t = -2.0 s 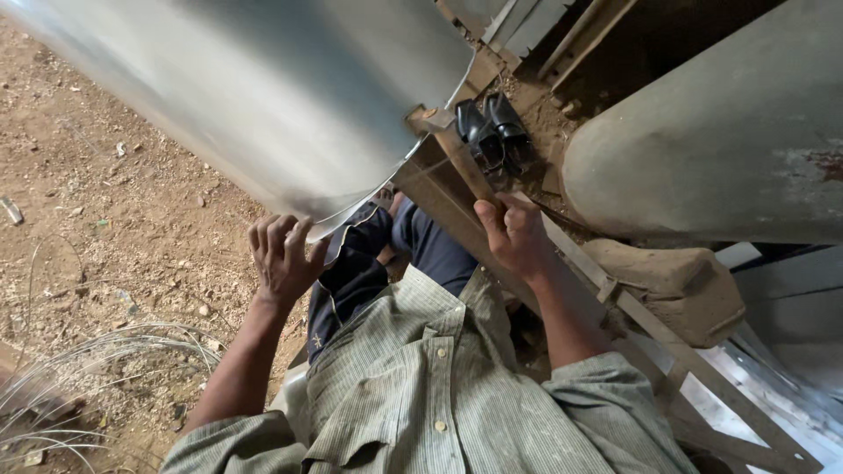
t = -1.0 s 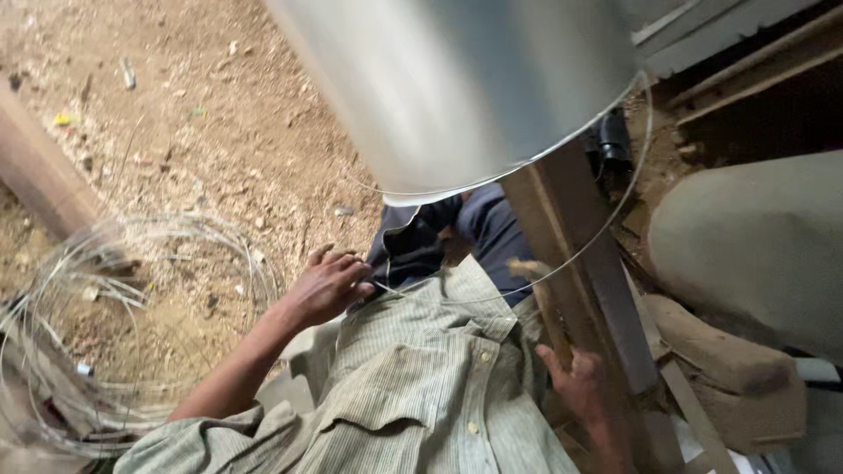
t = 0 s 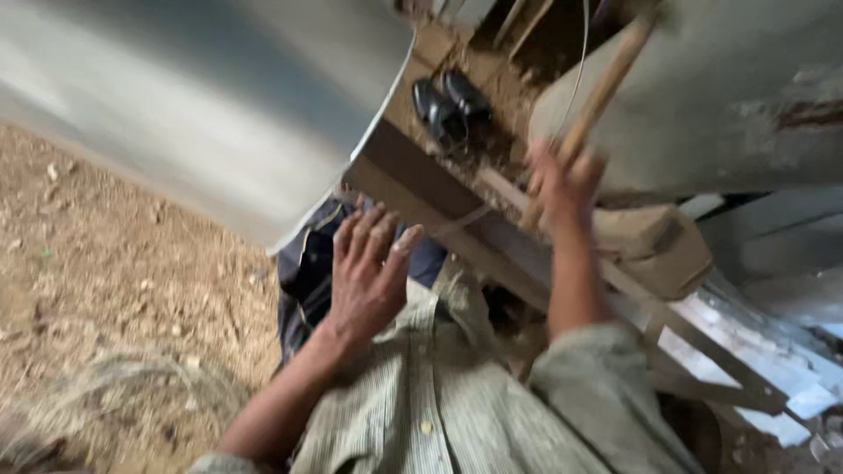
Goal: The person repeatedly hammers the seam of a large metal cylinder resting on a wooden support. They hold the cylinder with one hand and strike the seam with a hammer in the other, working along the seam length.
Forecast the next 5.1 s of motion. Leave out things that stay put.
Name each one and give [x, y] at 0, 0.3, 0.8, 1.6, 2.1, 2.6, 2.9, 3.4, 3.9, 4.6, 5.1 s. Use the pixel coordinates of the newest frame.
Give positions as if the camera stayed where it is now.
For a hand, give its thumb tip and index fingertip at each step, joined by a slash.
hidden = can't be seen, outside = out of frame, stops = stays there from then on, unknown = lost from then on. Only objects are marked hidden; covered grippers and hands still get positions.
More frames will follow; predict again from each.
wooden-handled hammer: [599, 99] [593, 19] [433, 70] [526, 75] [445, 163] [467, 212] [425, 188] [455, 194] [462, 159] [414, 160] [420, 160]
large shiny sheet-metal cylinder: [217, 99] [217, 99] [217, 99] [217, 99] [107, 59] [195, 92] [161, 72] [150, 65] [112, 47] [177, 54] [184, 55]
thin curved wire strand: [464, 220] [466, 148] [382, 123] [407, 239] [333, 263] [332, 270] [322, 225] [343, 224] [313, 231] [348, 226] [350, 226]
left hand: [395, 253]/[412, 230] [388, 263]/[389, 245] [366, 216]/[342, 177] [326, 290]/[319, 256] [308, 229]/[273, 182] [337, 239]/[333, 209] [265, 125]/[287, 104] [270, 134]/[281, 109] [289, 167]/[274, 170] [251, 173]/[261, 150] [252, 184]/[250, 156]
right hand: [535, 133]/[532, 155] outside/[561, 30] [394, 92]/[402, 106] [507, 108]/[518, 134] [434, 211]/[444, 219] [463, 263]/[458, 251] [429, 231]/[444, 254] [440, 222]/[438, 228] [420, 215]/[425, 212] [439, 227]/[441, 236] [458, 205]/[457, 211]

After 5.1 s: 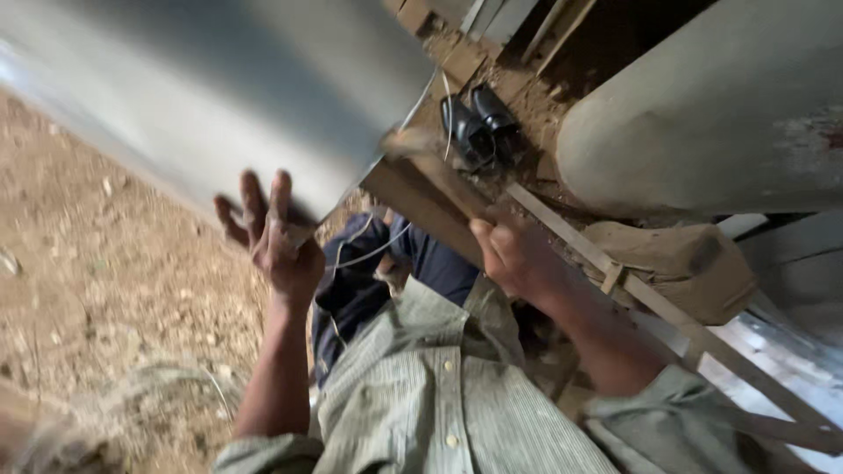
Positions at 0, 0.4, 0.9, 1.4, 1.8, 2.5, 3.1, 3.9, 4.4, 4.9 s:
wooden-handled hammer: [452, 184] [470, 177] [445, 170] [439, 171] [473, 186] [435, 178] [437, 176] [426, 187] [449, 183] [489, 219]
large shiny sheet-metal cylinder: [237, 92] [237, 94] [231, 86] [240, 97] [248, 107] [248, 117] [239, 100] [238, 111] [250, 120] [245, 118]
thin curved wire strand: [382, 248] [382, 250] [386, 247] [384, 247] [385, 251] [387, 254] [391, 257] [392, 255] [385, 265] [386, 254]
left hand: [291, 208]/[291, 181] [290, 217]/[300, 224] [289, 216]/[292, 197] [293, 209]/[308, 214] [300, 218]/[308, 215] [309, 198]/[318, 199] [318, 193]/[331, 186] [323, 180]/[336, 171] [297, 251]/[284, 261] [316, 183]/[330, 188]
right hand: [490, 229]/[488, 234] [488, 216]/[484, 218] [485, 217]/[497, 221] [473, 218]/[486, 230] [478, 226]/[480, 232] [475, 228]/[489, 231] [471, 228]/[482, 223] [463, 236]/[483, 245] [476, 225]/[479, 227] [454, 257]/[459, 251]

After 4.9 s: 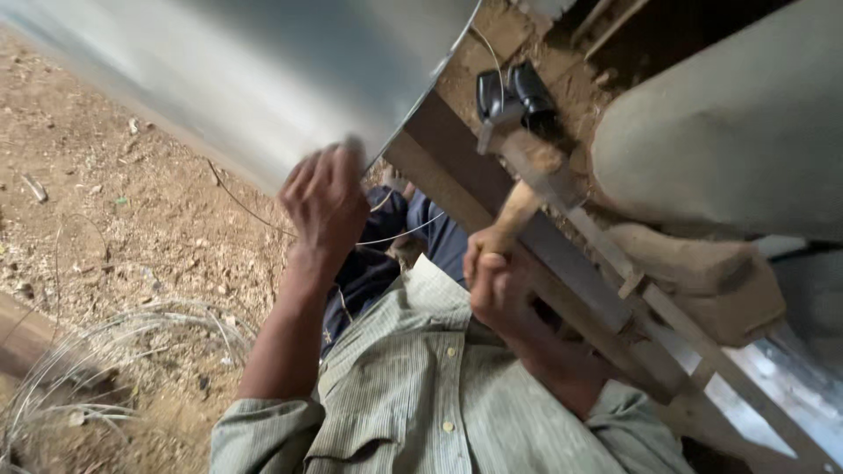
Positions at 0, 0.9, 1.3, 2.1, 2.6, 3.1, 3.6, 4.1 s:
wooden-handled hammer: [518, 211] [460, 174] [525, 191] [528, 159] [501, 120] [471, 138] [477, 149] [530, 172]
large shiny sheet-metal cylinder: [277, 72] [269, 55] [258, 41] [257, 43] [253, 34] [270, 52] [275, 71] [279, 71]
left hand: [344, 151]/[358, 157] [331, 173]/[338, 174] [331, 180]/[323, 205] [294, 199]/[301, 214] [297, 190]/[306, 215] [300, 194]/[303, 213] [304, 191]/[312, 210] [320, 196]/[315, 206]
right hand: [476, 245]/[482, 239] [475, 246]/[481, 239] [497, 231]/[504, 241] [524, 204]/[518, 200] [517, 184]/[523, 200] [502, 195]/[505, 200] [505, 205]/[509, 206] [520, 213]/[519, 222]

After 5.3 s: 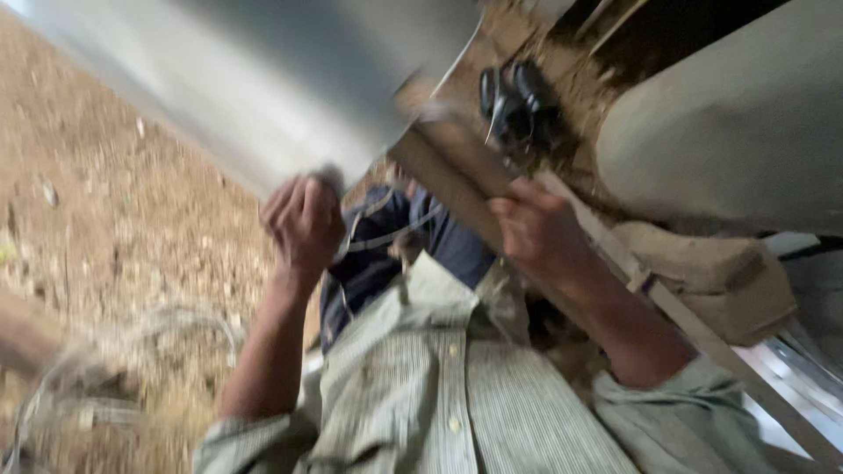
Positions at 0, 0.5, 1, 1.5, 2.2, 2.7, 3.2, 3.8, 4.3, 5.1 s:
wooden-handled hammer: [469, 154] [544, 169] [499, 161] [456, 157] [522, 183] [476, 159] [514, 210] [511, 207] [495, 210] [464, 228]
large shiny sheet-metal cylinder: [277, 72] [286, 83] [274, 57] [266, 47] [290, 87] [283, 72] [286, 79] [258, 45] [249, 42] [252, 27]
thin curved wire strand: [402, 233] [404, 229] [406, 229] [406, 226] [407, 226] [409, 228] [414, 242] [376, 209] [379, 226] [401, 227]
left hand: [323, 183]/[322, 203] [332, 177]/[335, 198] [339, 173]/[344, 188] [349, 158]/[353, 167] [349, 175]/[354, 181] [343, 196]/[327, 206] [354, 215]/[357, 225] [368, 136]/[368, 139] [356, 152]/[353, 170] [344, 139]/[369, 148]
right hand: [505, 198]/[509, 202] [519, 200]/[521, 207] [510, 210]/[517, 217] [503, 214]/[518, 223] [512, 214]/[522, 224] [499, 208]/[508, 197] [507, 250]/[503, 278] [482, 230]/[474, 241] [464, 249]/[470, 247] [434, 247]/[411, 261]

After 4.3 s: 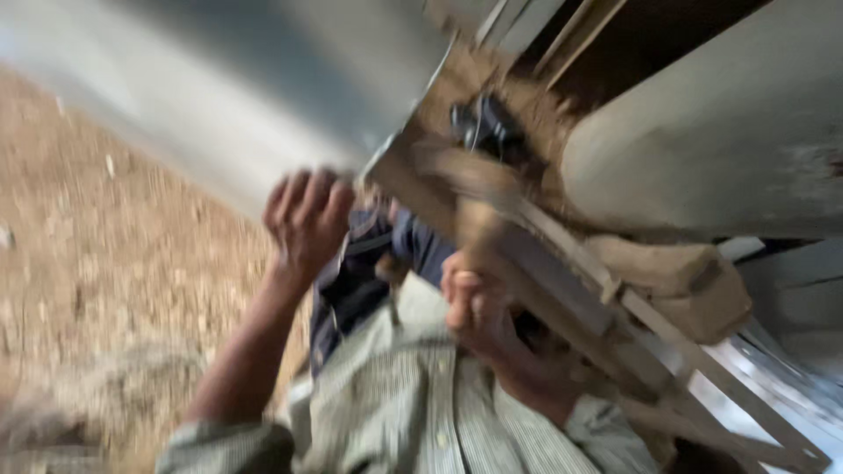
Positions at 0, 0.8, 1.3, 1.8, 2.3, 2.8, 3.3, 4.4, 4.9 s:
wooden-handled hammer: [477, 226] [449, 244] [428, 233] [402, 235] [393, 243] [425, 251] [430, 250] [537, 235] [513, 183]
large shiny sheet-metal cylinder: [244, 79] [246, 66] [240, 78] [237, 74] [245, 60] [235, 61] [236, 57] [272, 86] [266, 69]
thin curved wire strand: [369, 246] [389, 247] [380, 257] [478, 156] [486, 151] [487, 151] [488, 152] [399, 248] [395, 252]
left hand: [344, 178]/[342, 194] [332, 166]/[356, 173] [334, 170]/[359, 134] [345, 165]/[361, 139] [327, 181]/[340, 154] [319, 184]/[338, 167] [313, 201]/[328, 219] [334, 197]/[352, 205] [319, 213]/[331, 231]
right hand: [450, 264]/[455, 263] [422, 263]/[401, 278] [400, 258]/[390, 281] [383, 269]/[367, 288] [399, 260]/[386, 276] [394, 258]/[385, 269] [385, 257]/[372, 269] [475, 261]/[484, 257] [493, 231]/[488, 227]

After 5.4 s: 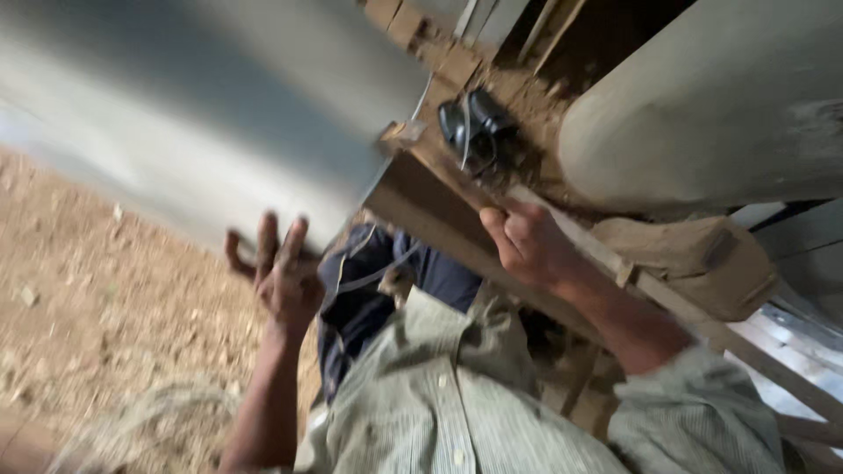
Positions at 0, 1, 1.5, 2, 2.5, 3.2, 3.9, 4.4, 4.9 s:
wooden-handled hammer: [454, 178] [489, 179] [460, 185] [429, 193] [436, 188] [477, 209] [444, 196] [459, 202] [464, 233]
large shiny sheet-metal cylinder: [224, 112] [235, 144] [236, 117] [231, 116] [247, 137] [252, 134] [260, 141] [265, 156] [256, 136]
left hand: [304, 252]/[312, 268] [296, 252]/[310, 265] [308, 249]/[317, 245] [309, 233]/[320, 224] [323, 224]/[337, 237] [336, 209]/[348, 189] [332, 218]/[338, 182] [329, 213]/[338, 183] [317, 234]/[355, 222]
right hand: [493, 229]/[492, 231] [486, 222]/[492, 234] [473, 234]/[485, 244] [472, 242]/[479, 248] [479, 236]/[485, 237] [476, 240]/[485, 244] [485, 241]/[498, 246] [478, 240]/[499, 245] [475, 267]/[482, 278]

